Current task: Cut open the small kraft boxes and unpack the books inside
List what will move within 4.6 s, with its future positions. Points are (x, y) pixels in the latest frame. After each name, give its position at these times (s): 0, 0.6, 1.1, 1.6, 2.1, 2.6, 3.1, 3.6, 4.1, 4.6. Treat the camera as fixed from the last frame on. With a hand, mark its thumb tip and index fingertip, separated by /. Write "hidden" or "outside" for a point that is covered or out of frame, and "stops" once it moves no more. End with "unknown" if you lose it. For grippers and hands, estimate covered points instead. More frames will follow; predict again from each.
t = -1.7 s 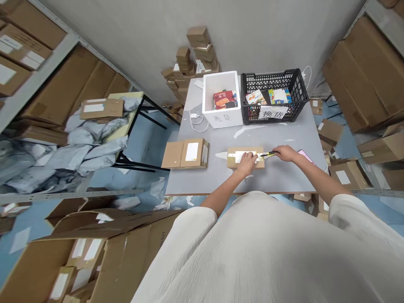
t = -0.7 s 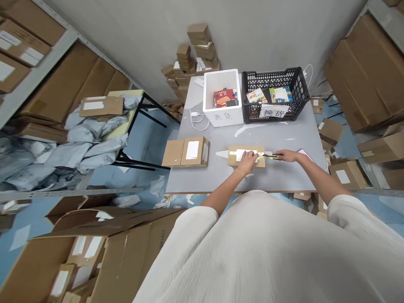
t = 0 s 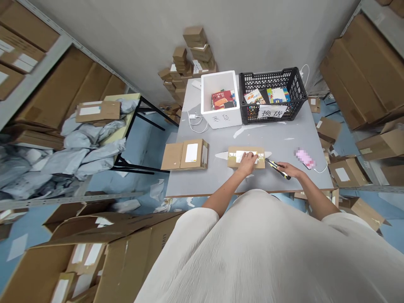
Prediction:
black and yellow utility knife: (278, 168) (279, 165) (275, 164) (274, 162) (282, 154) (269, 155) (270, 151) stops
left hand: (250, 167)/(258, 158) (254, 155)/(257, 148) (255, 157)/(259, 147) (255, 158)/(259, 147) (256, 156)/(258, 148) (243, 164)/(237, 153) (241, 163)/(237, 153) (240, 162)/(235, 154) (238, 160)/(235, 155) (235, 153)/(232, 153)
right hand: (274, 169)/(275, 171) (277, 164)/(277, 165) (275, 167)/(272, 161) (275, 166)/(271, 160) (281, 158)/(281, 152) (267, 160)/(268, 157) (268, 154)/(270, 151) stops

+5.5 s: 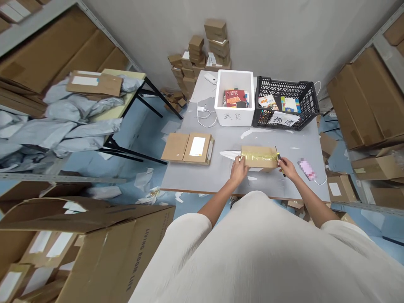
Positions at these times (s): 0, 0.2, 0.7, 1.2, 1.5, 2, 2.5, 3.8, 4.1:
black and yellow utility knife: (280, 160) (278, 153) (256, 157) (255, 156) (254, 156) (256, 157) (262, 156) (289, 160) (290, 160)
left hand: (246, 166)/(245, 157) (245, 167)/(246, 159) (247, 168)/(248, 160) (247, 168)/(248, 161) (247, 168)/(248, 161) (247, 168)/(247, 161) (246, 169)/(248, 161) (260, 168)/(261, 158) (265, 168)/(266, 159)
right hand: (277, 160)/(277, 160) (276, 155)/(274, 155) (256, 159)/(254, 159) (256, 158)/(254, 158) (255, 158)/(254, 158) (256, 158)/(256, 159) (264, 158)/(265, 160) (293, 161)/(292, 166) (293, 163)/(291, 167)

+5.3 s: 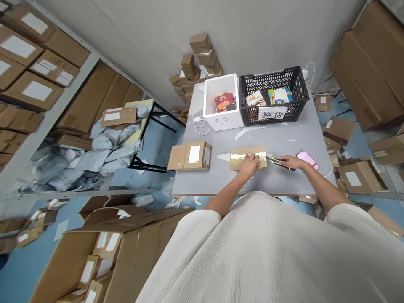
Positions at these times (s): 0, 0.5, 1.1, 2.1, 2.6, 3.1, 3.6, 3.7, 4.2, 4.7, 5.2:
small taped kraft box: (249, 158) (249, 158) (249, 157) (249, 158) (249, 159) (249, 159) (249, 159) (249, 159) (249, 158) (249, 158) (254, 149)
black and yellow utility knife: (280, 163) (281, 161) (277, 160) (277, 157) (276, 157) (276, 159) (274, 156) (283, 149) (273, 150) (255, 149) (267, 146)
left hand: (258, 167)/(259, 158) (255, 155)/(257, 147) (255, 158)/(259, 146) (256, 155)/(259, 149) (256, 156)/(259, 147) (256, 155)/(259, 147) (255, 156)/(258, 148) (255, 156)/(258, 148) (256, 166)/(254, 154) (244, 167)/(242, 159) (251, 154)/(248, 143)
right hand: (276, 165)/(279, 167) (282, 161)/(282, 164) (280, 163)/(275, 158) (278, 161)/(275, 155) (278, 161)/(275, 155) (278, 161)/(275, 155) (279, 158)/(275, 153) (285, 154)/(282, 148) (273, 154)/(272, 150) (257, 152)/(257, 150) (264, 149)/(267, 149)

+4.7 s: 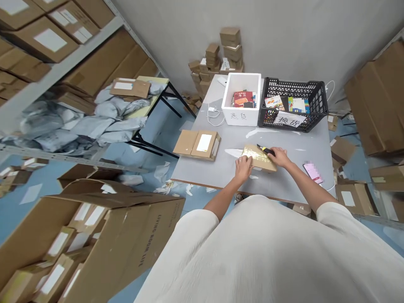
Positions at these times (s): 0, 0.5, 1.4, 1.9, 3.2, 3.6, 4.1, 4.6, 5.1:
small taped kraft box: (259, 158) (266, 151) (260, 156) (253, 158) stops
black and yellow utility knife: (266, 151) (279, 151) (289, 155) (278, 162) (279, 163) (283, 173) stops
left hand: (252, 166)/(252, 157) (261, 155)/(260, 144) (255, 170)/(262, 152) (257, 170)/(262, 159) (257, 172)/(262, 163) (257, 172)/(262, 163) (258, 171)/(264, 161) (261, 159)/(265, 152) (262, 163)/(266, 153)
right hand: (268, 154)/(267, 152) (276, 153)/(278, 154) (286, 152)/(286, 155) (275, 158)/(276, 162) (281, 164)/(279, 164) (280, 173)/(280, 176) (276, 171)/(277, 173) (285, 170)/(284, 171) (280, 174)/(279, 170)

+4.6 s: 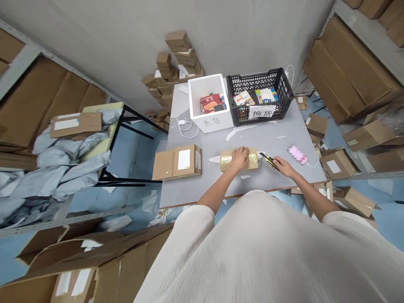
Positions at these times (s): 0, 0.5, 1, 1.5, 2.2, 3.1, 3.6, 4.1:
black and yellow utility knife: (270, 161) (268, 162) (266, 163) (266, 160) (279, 151) (280, 152) (282, 153) (271, 156)
left hand: (247, 157)/(249, 149) (248, 160)/(250, 150) (248, 158)/(250, 147) (249, 159)/(250, 149) (248, 157)/(249, 151) (237, 172)/(231, 161) (238, 171)/(230, 160) (228, 166)/(222, 155)
right hand: (271, 160)/(271, 162) (269, 166)/(266, 162) (268, 167)/(266, 163) (266, 164)/(263, 160) (278, 156)/(277, 151) (278, 160)/(280, 156) (271, 159)/(271, 155) (255, 165)/(255, 154)

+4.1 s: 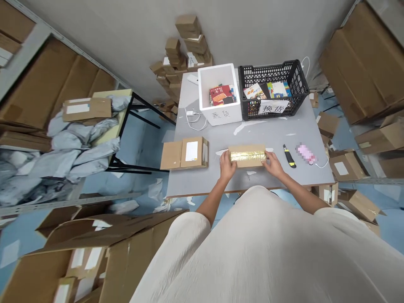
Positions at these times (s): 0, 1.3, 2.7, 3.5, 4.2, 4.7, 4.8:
left hand: (235, 161)/(230, 149) (231, 158)/(233, 161) (236, 171)/(227, 154) (236, 171)/(236, 145) (240, 170)/(235, 146) stops
right hand: (263, 162)/(263, 151) (261, 146)/(260, 141) (258, 152)/(259, 141) (275, 153)/(278, 148) (250, 159)/(244, 157) (241, 167)/(237, 165) (240, 168)/(237, 166)

